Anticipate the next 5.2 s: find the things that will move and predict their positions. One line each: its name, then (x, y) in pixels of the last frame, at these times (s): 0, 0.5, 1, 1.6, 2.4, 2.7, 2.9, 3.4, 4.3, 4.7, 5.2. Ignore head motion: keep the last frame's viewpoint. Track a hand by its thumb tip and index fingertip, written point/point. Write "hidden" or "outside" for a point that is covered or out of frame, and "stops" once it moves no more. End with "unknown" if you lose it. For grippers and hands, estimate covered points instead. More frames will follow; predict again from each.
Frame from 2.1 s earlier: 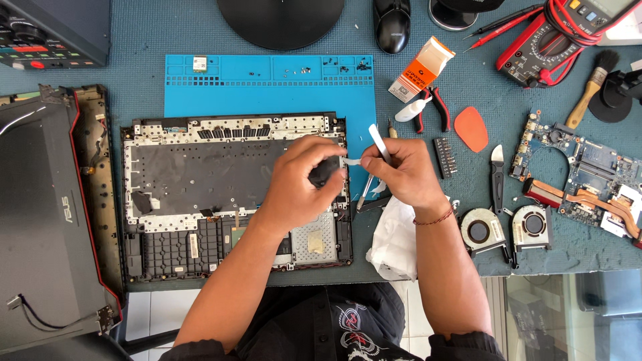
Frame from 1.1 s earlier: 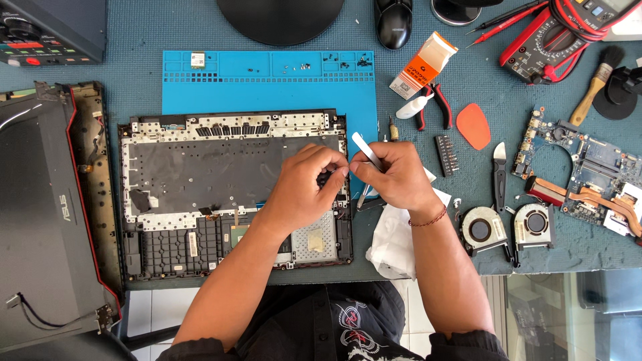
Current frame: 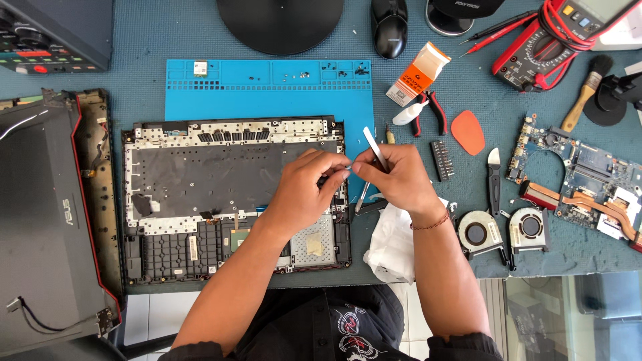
metal tweezers: (377, 150) (379, 148) (377, 163) (385, 155) (365, 151) (362, 151) (362, 152) (362, 151) (361, 150) (357, 151) (360, 146)
left hand: (343, 171)/(348, 164) (340, 168)/(347, 166) (340, 167)/(346, 166) (340, 167)/(344, 165) (336, 163)/(336, 164) (337, 163)/(336, 167) (336, 162)/(335, 168) (340, 164)/(343, 165) (341, 168)/(346, 166) (337, 167)/(338, 165) (335, 164)/(336, 163)
right hand: (358, 167)/(356, 166) (360, 166)/(359, 165) (347, 174)/(348, 162) (356, 168)/(359, 164) (352, 160)/(354, 159) (351, 162)/(354, 162) (350, 161)/(353, 162) (351, 162)/(352, 165) (354, 165)/(352, 166) (347, 162)/(352, 168) (351, 157)/(351, 162)

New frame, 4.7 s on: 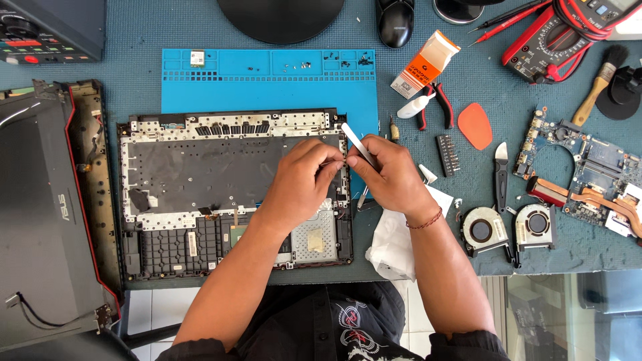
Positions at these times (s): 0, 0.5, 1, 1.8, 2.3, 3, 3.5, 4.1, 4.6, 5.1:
metal tweezers: (360, 145) (364, 141) (363, 141) (363, 142) (366, 138) (431, 120) (391, 133) (376, 144) stops
thin twisted white tissue strip: (345, 158) (345, 155) (345, 156) (345, 157) (345, 154) (334, 144) (336, 133) (337, 122) stops
left hand: (339, 163)/(341, 160) (337, 159)/(339, 158) (338, 159)/(340, 158) (341, 162)/(341, 161) (338, 159)/(338, 158) (327, 149)/(329, 151) (330, 140)/(328, 143) (330, 129)/(328, 135) (329, 130)/(328, 139) (329, 126)/(326, 129)
right hand: (350, 157)/(354, 163) (354, 152)/(354, 157) (355, 150)/(351, 155) (356, 152)/(353, 161) (359, 146)/(354, 153) (407, 122)/(400, 124) (367, 134)/(376, 120) (359, 138)/(362, 131) stops

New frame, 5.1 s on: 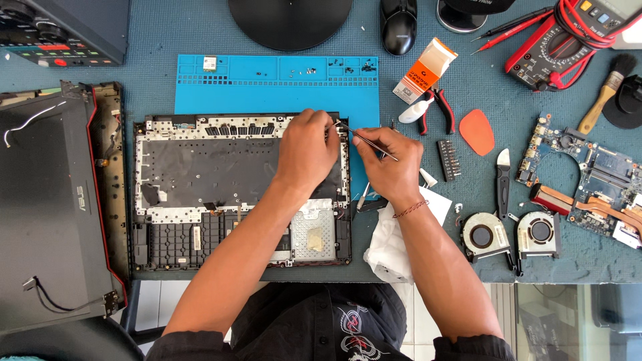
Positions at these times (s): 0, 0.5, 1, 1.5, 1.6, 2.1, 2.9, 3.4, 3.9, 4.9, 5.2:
left hand: (330, 128)/(327, 130) (331, 119)/(332, 120) (333, 127)/(332, 126) (331, 123)/(332, 130) (332, 124)/(328, 131) (333, 122)/(334, 125) (333, 128)/(334, 130) (334, 127)/(334, 130) (333, 125)/(335, 125) stops

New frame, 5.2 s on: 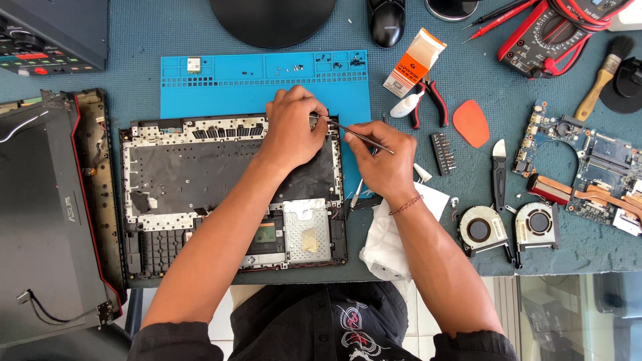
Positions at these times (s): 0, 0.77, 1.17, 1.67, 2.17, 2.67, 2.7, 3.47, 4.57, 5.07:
left hand: (322, 122)/(325, 119) (323, 122)/(324, 120) (321, 123)/(325, 119) (325, 127)/(325, 120) (326, 125)/(326, 121) (323, 124)/(326, 120) (324, 124)/(326, 120) (322, 120)/(324, 120) (316, 115)/(323, 105) (315, 106)/(309, 110)

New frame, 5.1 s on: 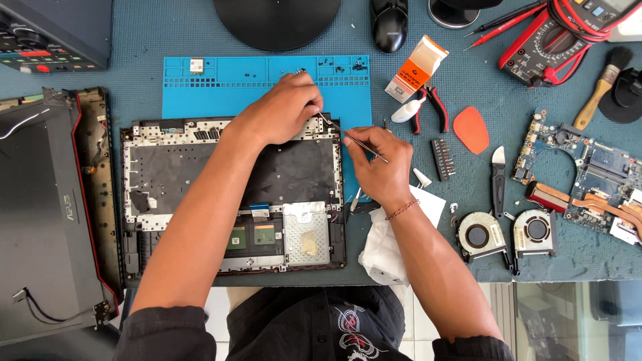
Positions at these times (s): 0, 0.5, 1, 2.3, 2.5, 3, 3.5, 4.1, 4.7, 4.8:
left hand: (317, 111)/(311, 114) (322, 107)/(313, 111) (313, 123)/(317, 121) (330, 163)/(326, 128) (331, 163)/(326, 128) (323, 147)/(325, 120) (323, 147)/(326, 122) (322, 138)/(327, 123) (319, 130)/(328, 108) (329, 113)/(340, 103)

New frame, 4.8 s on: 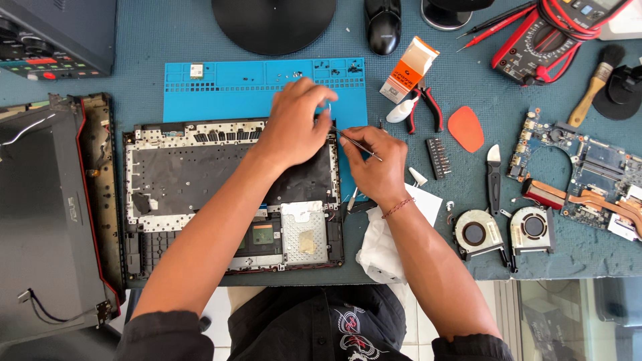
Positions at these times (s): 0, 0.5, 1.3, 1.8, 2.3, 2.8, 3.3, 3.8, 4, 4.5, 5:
small white glue bottle: (401, 111) (405, 108) (300, 125) (310, 141) (311, 139) (313, 138) (313, 138) (314, 138) (312, 138) (291, 137) (295, 143)
left hand: (324, 113)/(335, 103) (404, 120)/(403, 102) (300, 135)/(297, 128) (310, 153)/(303, 141) (310, 151)/(303, 139) (312, 150)/(305, 139) (315, 148)/(306, 142) (313, 148)/(306, 142) (311, 151)/(304, 141) (296, 140)/(287, 132) (298, 148)/(291, 139)

